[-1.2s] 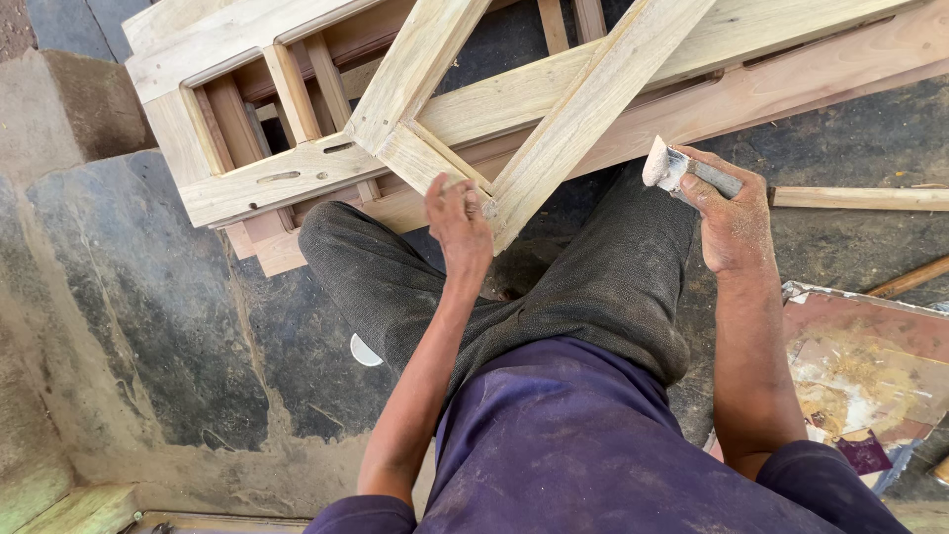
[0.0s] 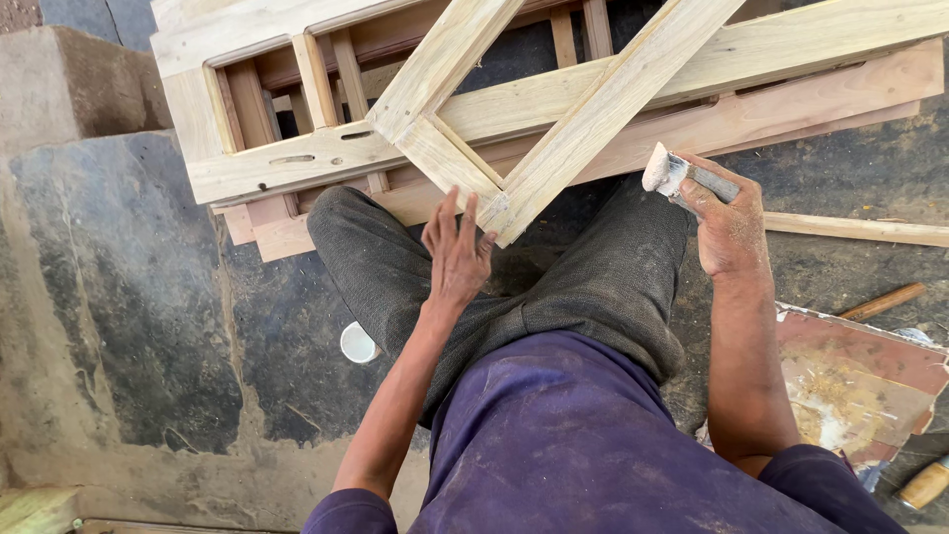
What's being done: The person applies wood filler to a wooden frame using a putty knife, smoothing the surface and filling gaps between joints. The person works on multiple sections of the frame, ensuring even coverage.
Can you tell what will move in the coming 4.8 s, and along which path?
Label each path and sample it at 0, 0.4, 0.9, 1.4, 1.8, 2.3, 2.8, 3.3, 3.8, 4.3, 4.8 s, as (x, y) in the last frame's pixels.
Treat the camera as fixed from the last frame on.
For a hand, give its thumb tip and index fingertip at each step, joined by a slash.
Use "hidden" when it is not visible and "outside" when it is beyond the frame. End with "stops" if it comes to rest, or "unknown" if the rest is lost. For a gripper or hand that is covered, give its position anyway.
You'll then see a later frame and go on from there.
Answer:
metal putty knife: (687, 177) (621, 188) (639, 116) hidden hidden hidden hidden hidden hidden (676, 89) (634, 136)
left hand: (496, 232)/(473, 196) (474, 213)/(432, 184) (486, 226)/(455, 190) (476, 224)/(457, 197) (458, 201)/(460, 189) (466, 203)/(469, 189) (478, 205)/(479, 194) (475, 203)/(477, 194) (476, 201)/(479, 193) (483, 199)/(481, 192) (484, 201)/(482, 193)
right hand: (680, 185)/(676, 157) (623, 194)/(612, 173) (629, 125)/(630, 91) (620, 187)/(612, 150) (584, 205)/(547, 175) (504, 235)/(482, 221) (536, 263)/(509, 242) (540, 218)/(534, 208) (543, 252)/(537, 244) (692, 85)/(683, 70) (655, 149)/(625, 139)

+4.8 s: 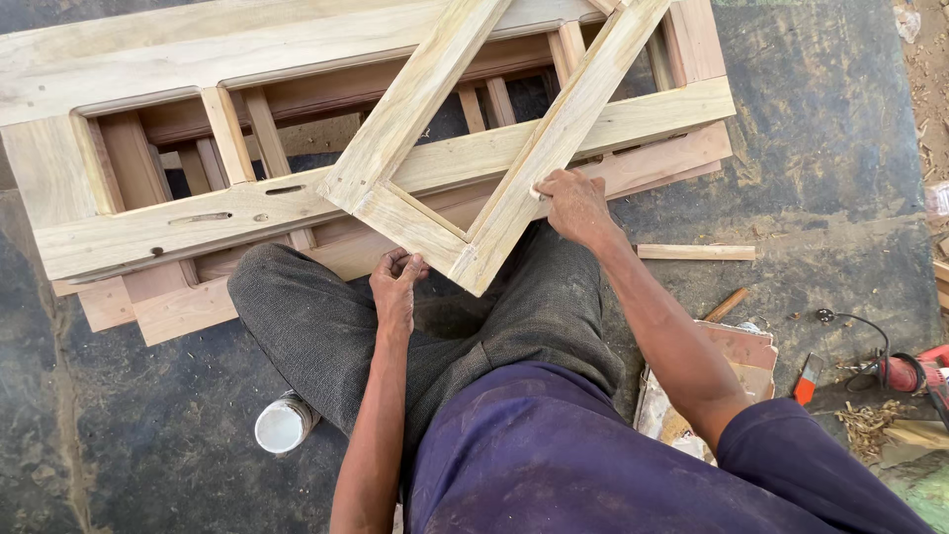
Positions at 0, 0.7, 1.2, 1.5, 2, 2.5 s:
small pale wooden frame: (503, 104) (503, 104) (519, 74) (516, 79) (499, 65) (435, 53)
metal putty knife: (544, 190) (596, 101) (637, 172) (648, 179) (656, 195) (654, 187)
left hand: (418, 255)/(412, 248) (416, 248)/(413, 244) (530, 233)/(495, 194) (531, 198)/(531, 141) (466, 182)/(487, 130) (325, 155)/(353, 96)
right hand: (563, 199)/(536, 193) (595, 103)/(590, 87) (638, 167)/(632, 155) (651, 177)/(649, 166) (664, 193)/(659, 182) (663, 189)/(659, 178)

